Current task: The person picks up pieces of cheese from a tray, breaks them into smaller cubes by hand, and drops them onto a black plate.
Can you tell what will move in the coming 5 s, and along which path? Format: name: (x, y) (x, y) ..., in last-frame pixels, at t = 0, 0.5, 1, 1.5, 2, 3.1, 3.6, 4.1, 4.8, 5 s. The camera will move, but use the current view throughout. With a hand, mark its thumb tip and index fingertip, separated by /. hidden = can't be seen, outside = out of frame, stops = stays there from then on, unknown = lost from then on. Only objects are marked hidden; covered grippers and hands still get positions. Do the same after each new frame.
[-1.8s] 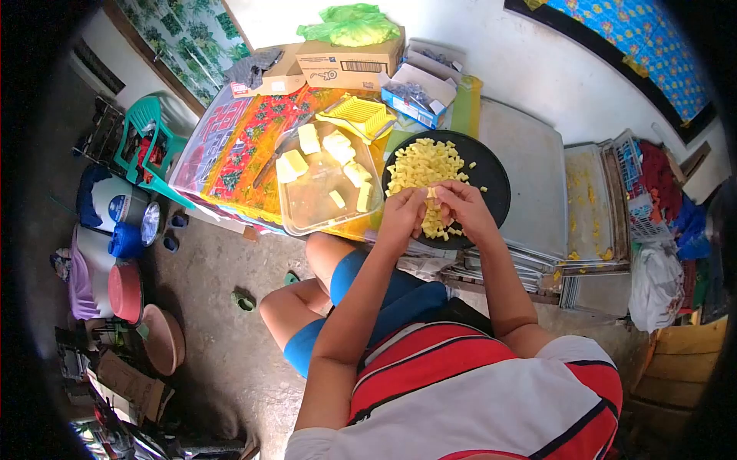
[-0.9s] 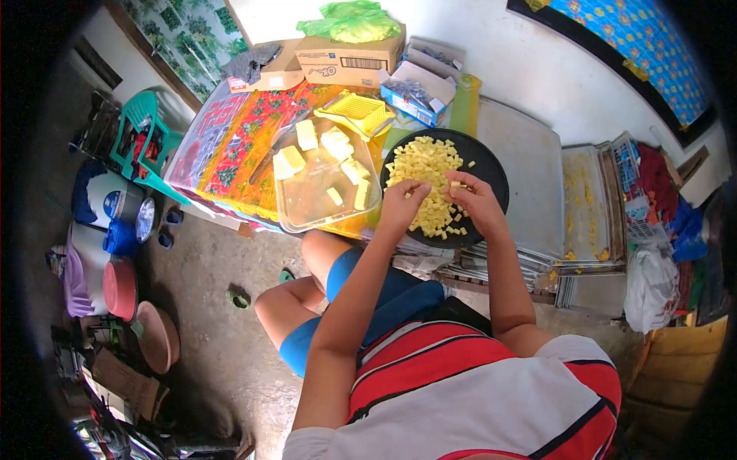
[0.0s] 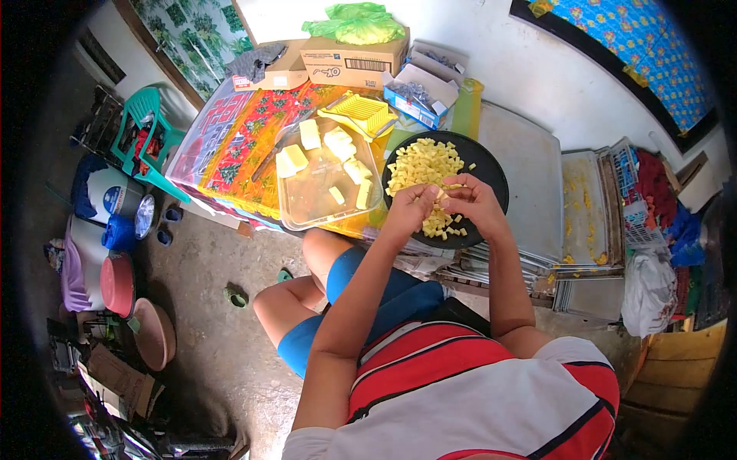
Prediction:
crumbly cheese piece: (441, 193) (417, 194) (444, 191) (416, 193) (447, 191) hidden (417, 195) (432, 195) (460, 183) (455, 185)
left hand: (434, 188)/(438, 202) (435, 187)/(433, 195) (441, 190)/(443, 193) (432, 185)/(433, 189) (446, 192)/(445, 195) (416, 176)/(425, 182) (403, 176)/(422, 177) (432, 204)/(422, 175) (454, 188)/(453, 185) (449, 190)/(451, 190)
right hand: (448, 203)/(446, 184) (462, 191)/(460, 185) (450, 197)/(449, 186) (458, 194)/(456, 187) (453, 198)/(449, 186) (457, 186)/(458, 181) (427, 203)/(425, 194) (437, 196)/(432, 184) (466, 186)/(462, 178) (463, 188)/(460, 181)

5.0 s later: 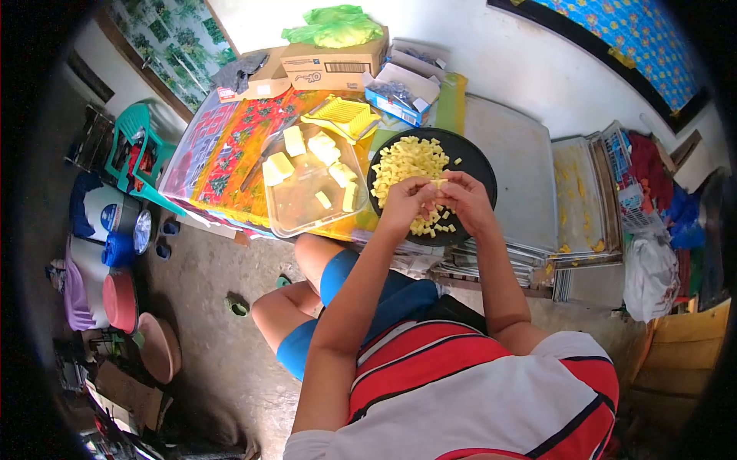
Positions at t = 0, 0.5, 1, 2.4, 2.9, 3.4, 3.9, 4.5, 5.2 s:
crumbly cheese piece: (438, 182) (458, 173) (451, 176) (431, 190) hidden hidden hidden hidden hidden
left hand: (432, 187)/(435, 187) (431, 183)/(429, 176) (443, 179)/(441, 175) (424, 192)/(428, 184) (374, 187)/(377, 180) (349, 194)/(351, 188) (304, 207)/(303, 191) (309, 217)/(306, 215) (300, 206)/(306, 201)
right hand: (446, 184)/(443, 177) (464, 176)/(463, 168) (461, 179)/(457, 171) (448, 201)/(450, 194) (448, 184)/(445, 174) (437, 190)/(434, 178) (428, 182)/(425, 175) (397, 178)/(394, 175) (341, 197)/(338, 189)

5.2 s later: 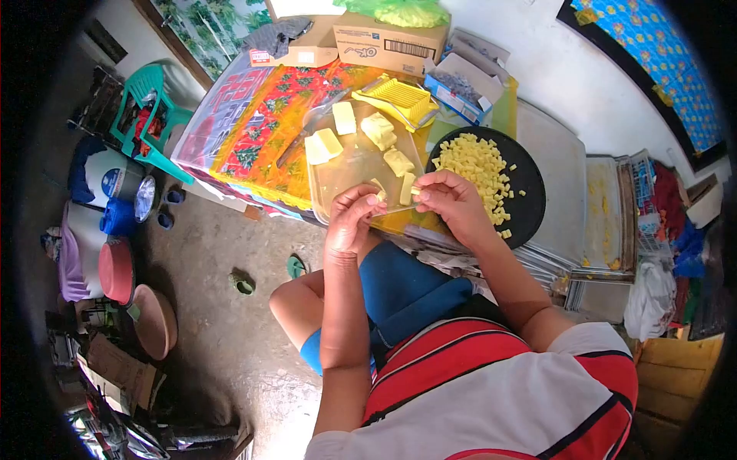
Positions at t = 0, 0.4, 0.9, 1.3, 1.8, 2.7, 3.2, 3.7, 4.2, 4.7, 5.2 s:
tiny cheese chunk: (381, 195) (413, 196) (441, 201) (451, 214) (463, 217) (475, 233) (468, 232) hidden hidden hidden hidden
left hand: (370, 197)/(377, 191) (403, 203)/(405, 190) (433, 208)/(433, 194) (446, 219)/(447, 206) (451, 219)/(461, 209) (466, 230)/(468, 226) (457, 229)/(463, 227) (424, 211)/(430, 204) (421, 213)/(426, 208) (400, 210)/(407, 206) (392, 211)/(399, 207)
right hand: (425, 195)/(420, 185) (425, 201)/(418, 186) (449, 211)/(442, 193) (461, 223)/(455, 209) (467, 227)/(464, 207) (473, 243)/(471, 220) (464, 243)/(462, 223) (514, 194)/(509, 181) (531, 191)/(529, 181) (525, 196)/(526, 191) (523, 196)/(522, 194)

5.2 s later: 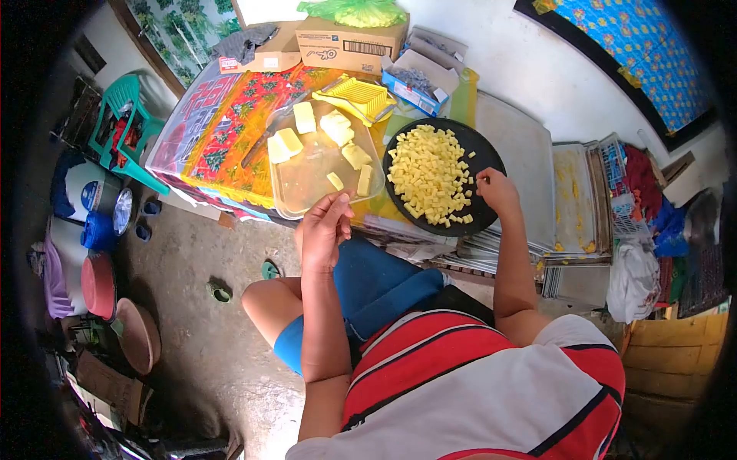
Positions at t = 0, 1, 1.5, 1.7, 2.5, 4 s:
small cheese stick: (335, 181) (322, 178) (325, 196) (331, 197) (345, 205) (361, 203)
left hand: (343, 197)/(351, 194) (305, 203)/(304, 193) (322, 202)/(323, 187) (328, 204)/(327, 186) (331, 200)/(341, 186) (345, 201)/(360, 187)
right hand: (482, 181)/(482, 180) (326, 183)/(323, 165) (336, 199)/(323, 173) (340, 199)/(327, 173) (353, 199)/(339, 183) (405, 169)/(397, 166)

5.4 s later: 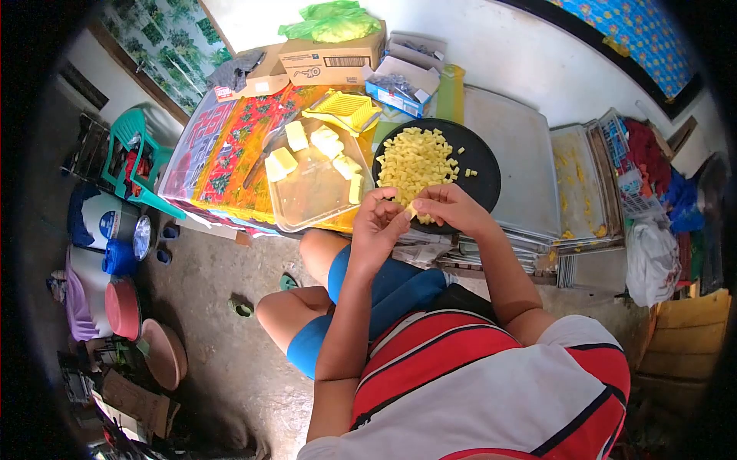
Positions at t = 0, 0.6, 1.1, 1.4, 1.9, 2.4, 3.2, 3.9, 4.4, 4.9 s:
left hand: (409, 215)/(395, 193) (397, 209)/(396, 200) (403, 214)/(400, 200) (399, 213)/(396, 200) (403, 217)/(397, 202) (405, 221)/(399, 202) (412, 223)/(403, 198) (430, 212)/(427, 199) (408, 214)/(399, 192) (396, 210)/(396, 200)
right hand: (415, 205)/(420, 214) (447, 188)/(451, 184) (411, 212)/(406, 205) (422, 193)/(417, 195) (427, 192)/(423, 191) (421, 202)/(413, 202) (415, 217)/(408, 212) (447, 184)/(451, 180) (442, 181)/(437, 179) (480, 173)/(481, 165)

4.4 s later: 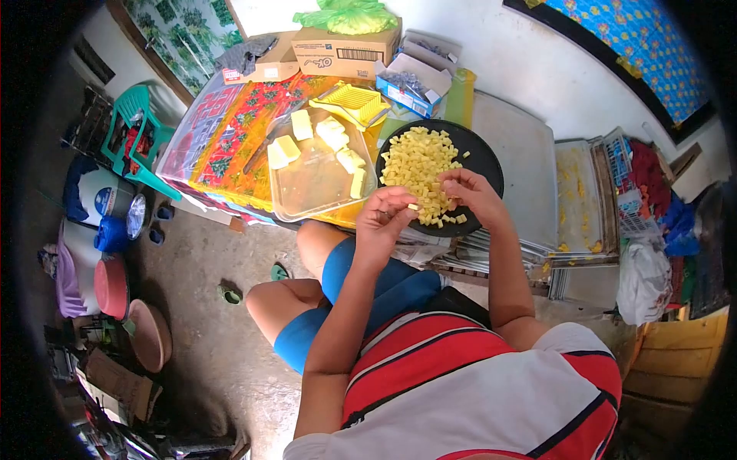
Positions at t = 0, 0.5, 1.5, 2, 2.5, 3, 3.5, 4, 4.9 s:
small cheese stick: (413, 207) (403, 206) (413, 210) (399, 208) (391, 210) (394, 217) (394, 223) (394, 222) hidden
left hand: (411, 213)/(404, 190) (400, 209)/(400, 198) (410, 221)/(397, 197) (397, 219)/(379, 198) (380, 213)/(374, 193) (375, 216)/(396, 212) (380, 221)/(394, 215) (374, 219)/(396, 217) (380, 209)/(391, 199)
right hand: (448, 184)/(442, 181) (484, 179)/(486, 171) (422, 209)/(410, 206) (406, 206)/(401, 204) (393, 224)/(384, 202) (393, 232)/(387, 205) (394, 239)/(385, 214) (396, 237)/(386, 211) (468, 174)/(466, 157)

